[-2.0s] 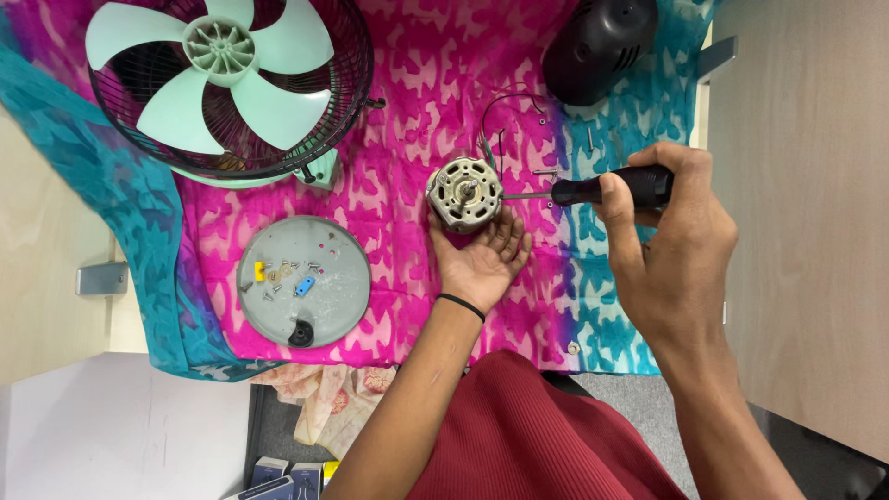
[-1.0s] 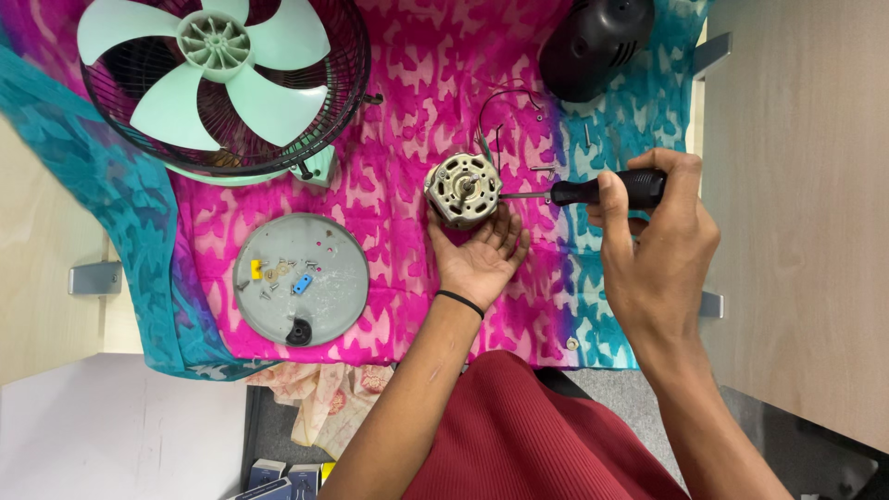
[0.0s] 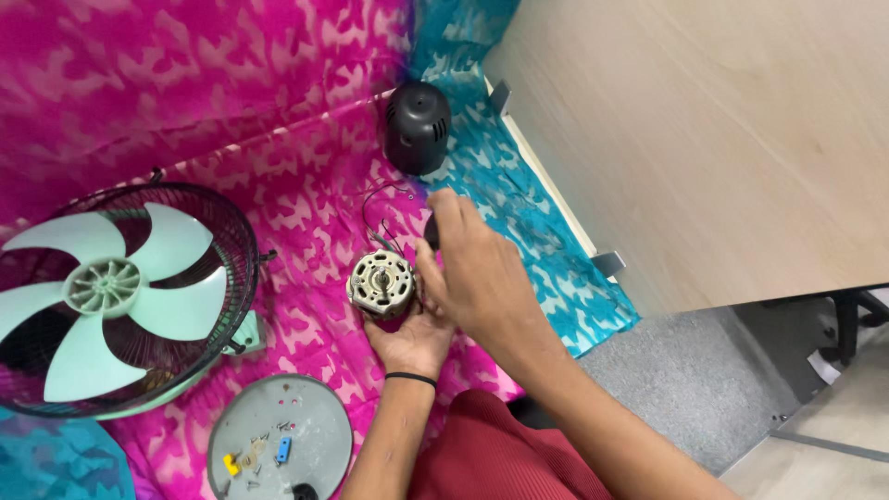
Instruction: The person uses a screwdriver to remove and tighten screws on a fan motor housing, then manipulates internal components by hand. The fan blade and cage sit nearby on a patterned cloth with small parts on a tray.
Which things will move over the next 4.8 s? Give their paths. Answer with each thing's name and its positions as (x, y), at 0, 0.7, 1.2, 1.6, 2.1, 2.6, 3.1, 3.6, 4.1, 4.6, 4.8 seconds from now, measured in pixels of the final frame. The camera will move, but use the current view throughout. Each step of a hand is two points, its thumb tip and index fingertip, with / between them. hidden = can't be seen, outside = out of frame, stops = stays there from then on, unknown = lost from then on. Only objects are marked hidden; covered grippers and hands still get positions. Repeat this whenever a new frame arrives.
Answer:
black-handled screwdriver: (432, 236) (449, 261) (456, 259) (457, 290) (471, 287) (466, 300) (473, 297) (469, 298) (474, 283) (472, 286) (469, 273)
round metal fan motor with wires: (382, 285) (393, 277) (387, 278) (388, 276) (387, 279) (383, 279) (383, 276) (374, 279) (359, 280) stops
left hand: (351, 298)/(402, 259) (363, 283)/(394, 253) (357, 286)/(402, 264) (363, 289)/(399, 272) (359, 291)/(411, 271) (353, 289)/(405, 276) (355, 290)/(402, 273) (347, 293)/(397, 275) (330, 301)/(389, 282) (329, 310)/(397, 288) (332, 311)/(390, 284)
right hand: (418, 241)/(437, 205) (428, 279)/(453, 249) (435, 271)/(448, 267) (424, 279)/(425, 270) (432, 269)/(431, 265) (424, 287)/(417, 277) (424, 286)/(420, 273) (422, 291)/(414, 280) (407, 277)/(403, 272) (406, 278)/(400, 274) (407, 270)/(402, 269)

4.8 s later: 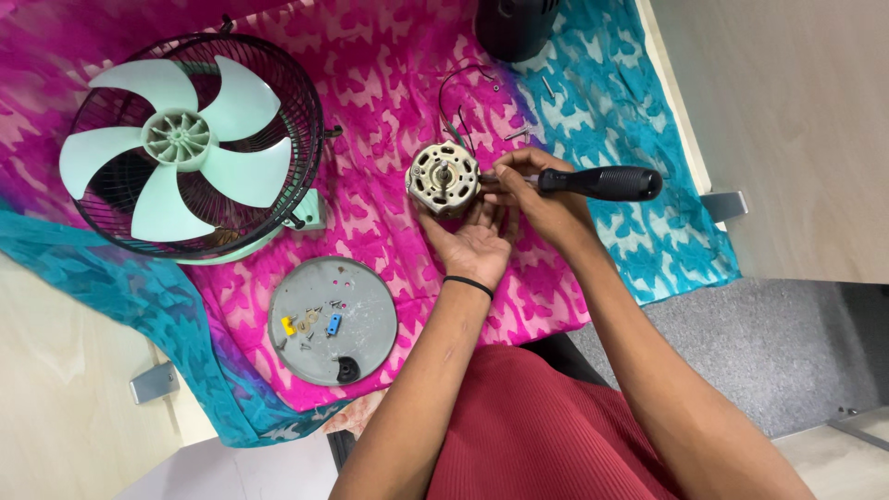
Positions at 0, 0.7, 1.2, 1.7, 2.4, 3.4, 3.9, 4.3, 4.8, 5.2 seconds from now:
black-handled screwdriver: (572, 182) (542, 104) (535, 131) (531, 129) (551, 134) (577, 131) (632, 134) (682, 103) (670, 110) (573, 154)
round metal fan motor with wires: (443, 179) (455, 170) (457, 157) (463, 142) (477, 148) (492, 152) (509, 153) (504, 144) (464, 162) (439, 166)
left hand: (414, 205)/(476, 187) (421, 210)/(483, 200) (546, 148)/(527, 117) (513, 145)/(522, 119) (519, 151)/(524, 132) (528, 163)/(534, 147) (541, 159)/(549, 137) (523, 181)/(534, 130) (488, 196)/(488, 129) (468, 201)/(463, 130)
right hand: (503, 169)/(496, 167) (493, 152)/(495, 156) (514, 161)/(508, 165) (529, 171)/(519, 140) (556, 164)/(538, 114) (555, 143)/(575, 129) (614, 146)/(628, 119) (667, 119)/(694, 85) (674, 114)/(743, 84) (583, 139)/(629, 109)

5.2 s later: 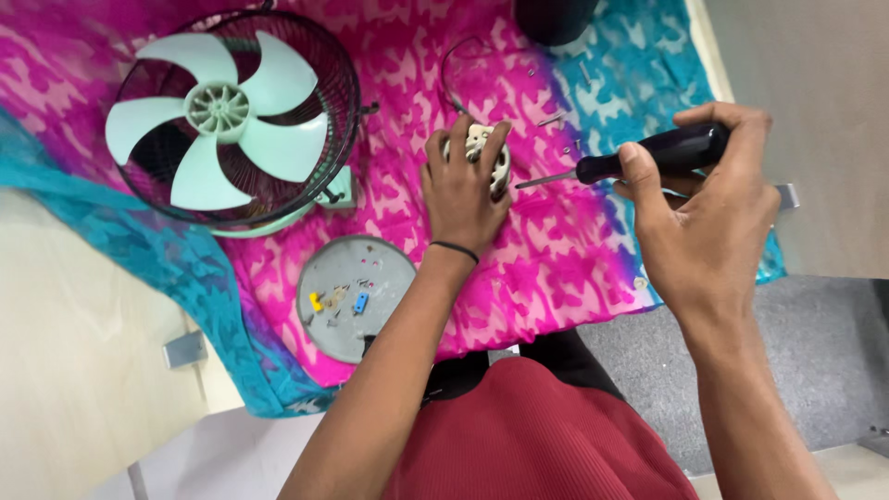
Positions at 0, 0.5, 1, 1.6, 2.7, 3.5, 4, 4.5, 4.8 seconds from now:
black-handled screwdriver: (621, 162) (614, 146) (749, 121) (564, 109) (630, 134) (547, 178) (531, 197) (565, 194) (561, 202)
long thin metal bolt: (550, 119) (550, 119) (550, 119) (550, 119) (576, 153) hidden hidden hidden hidden
left hand: (501, 195)/(504, 123) (500, 204)/(505, 116) (521, 252)/(524, 239) (571, 170)/(555, 144) (575, 167)/(563, 168) (482, 229)/(476, 223) (489, 240)/(483, 236) (482, 240)/(475, 237) (497, 229)/(487, 223)
right hand: (633, 149)/(688, 120) (629, 129)/(683, 103) (750, 60)/(760, 35) (553, 126)/(555, 110) (592, 136)/(596, 142) (513, 191)/(520, 184) (500, 209)/(513, 201) (533, 195)/(540, 185) (525, 216)/(528, 199)

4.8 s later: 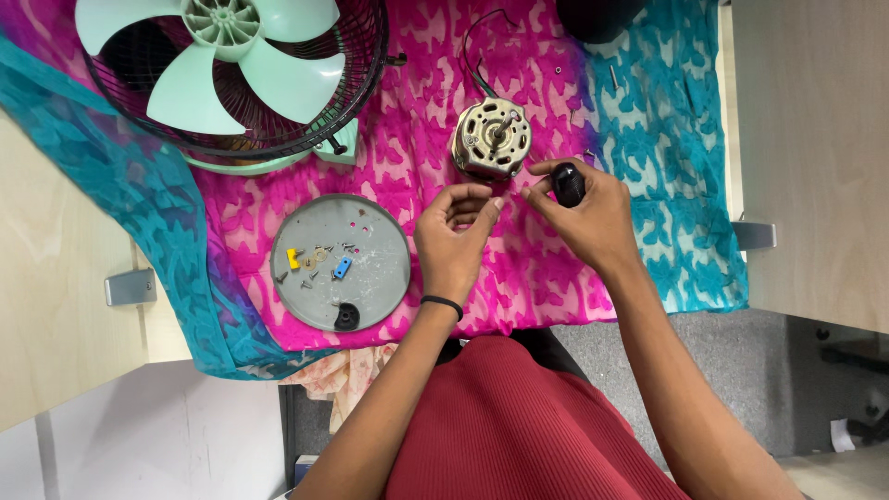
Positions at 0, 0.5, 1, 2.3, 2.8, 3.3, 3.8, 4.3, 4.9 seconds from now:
black-handled screwdriver: (568, 185) (564, 212) (575, 191) (594, 183) (588, 183) stops
round metal fan motor with wires: (492, 139) (492, 139) (492, 139) (485, 114) stops
left hand: (498, 201)/(487, 192) (514, 208)/(508, 191) (522, 203)/(514, 189) (500, 153)/(461, 86) (503, 159)/(467, 86) (504, 154)/(474, 78) (504, 159)/(481, 89) (496, 158)/(476, 81) (508, 195)/(484, 92)
right hand: (530, 193)/(535, 175) (522, 223)/(524, 205) (530, 205)/(532, 201) (556, 192)/(558, 188) (552, 192)/(553, 190) stops

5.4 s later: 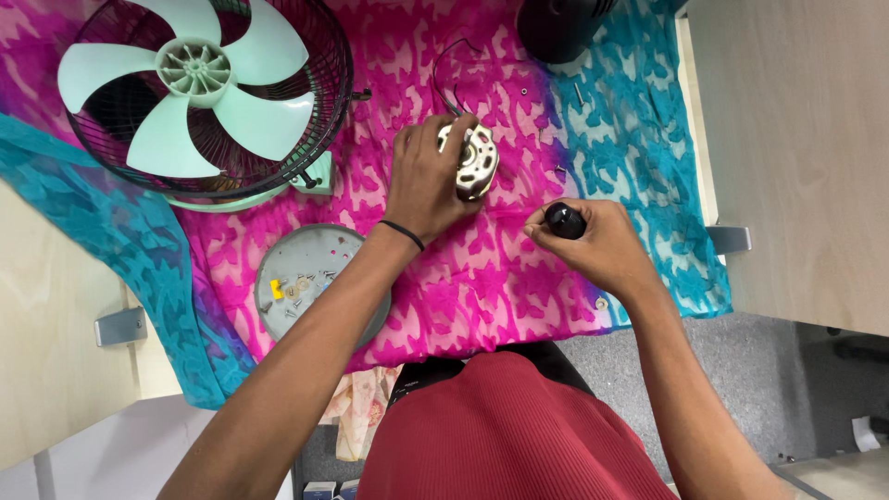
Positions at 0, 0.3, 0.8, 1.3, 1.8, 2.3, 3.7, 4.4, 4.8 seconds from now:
black-handled screwdriver: (564, 221) (564, 217) (566, 213) (551, 165) (492, 119) (485, 117) (469, 78) (483, 67) (495, 69)
round metal fan motor with wires: (465, 160) (466, 124) (440, 101) (445, 107) (437, 113) (431, 106) (421, 79) (431, 69) (429, 67)
left hand: (477, 200)/(471, 119) (497, 164)/(447, 86) (481, 108)/(388, 64) (482, 124)/(438, 86) (453, 136)/(436, 89) (454, 126)/(428, 82) (454, 92)/(421, 48) (449, 88)/(434, 38) (447, 88)/(427, 36)
right hand: (532, 232)/(533, 230) (531, 228)/(531, 228) (530, 225)/(532, 227) (511, 166)/(516, 160) (474, 125)/(469, 104) (460, 122)/(459, 103) (440, 93)/(441, 80) (458, 67)/(463, 54) (457, 75)/(462, 58)

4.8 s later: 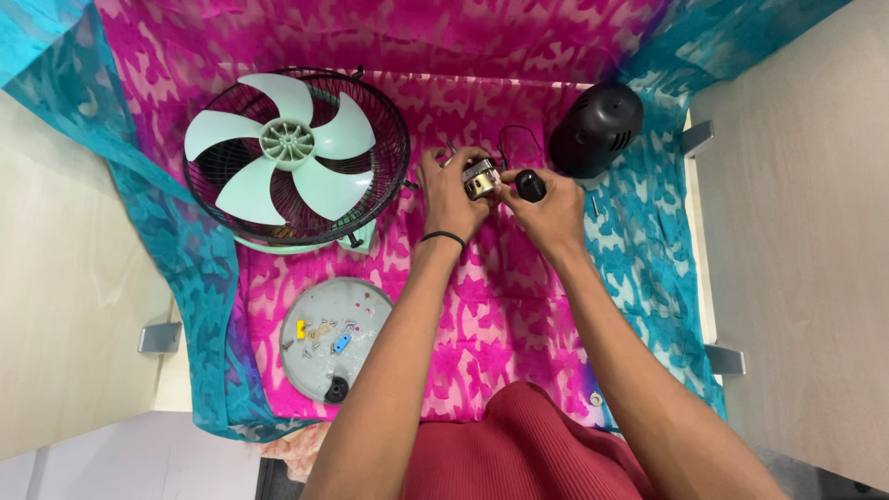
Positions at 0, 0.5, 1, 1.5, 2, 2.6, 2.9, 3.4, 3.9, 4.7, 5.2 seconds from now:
black-handled screwdriver: (531, 186) (532, 174) (536, 187) (548, 188) (545, 192) (544, 204) (542, 205) (546, 201) (540, 203) (545, 194) (548, 199)
round metal fan motor with wires: (478, 178) (484, 177) (496, 179) stops
left hand: (490, 195)/(481, 156) (492, 199)/(488, 155) (506, 206)/(506, 160) (511, 211)/(511, 166) (512, 213)/(507, 173) (510, 213)/(510, 170) (509, 213)/(512, 168) (511, 213)/(513, 167) (513, 210)/(511, 168) (516, 201)/(508, 160) (509, 205)/(505, 161)
right hand: (500, 187)/(505, 175) (503, 175)/(507, 171) (514, 180)/(524, 183) (516, 191)/(521, 191) (517, 195)/(521, 192) (518, 206)/(521, 192) (519, 207)/(525, 196) (519, 200)/(522, 194) (519, 200)/(525, 189) (524, 188)/(531, 181) (526, 195)/(529, 182)

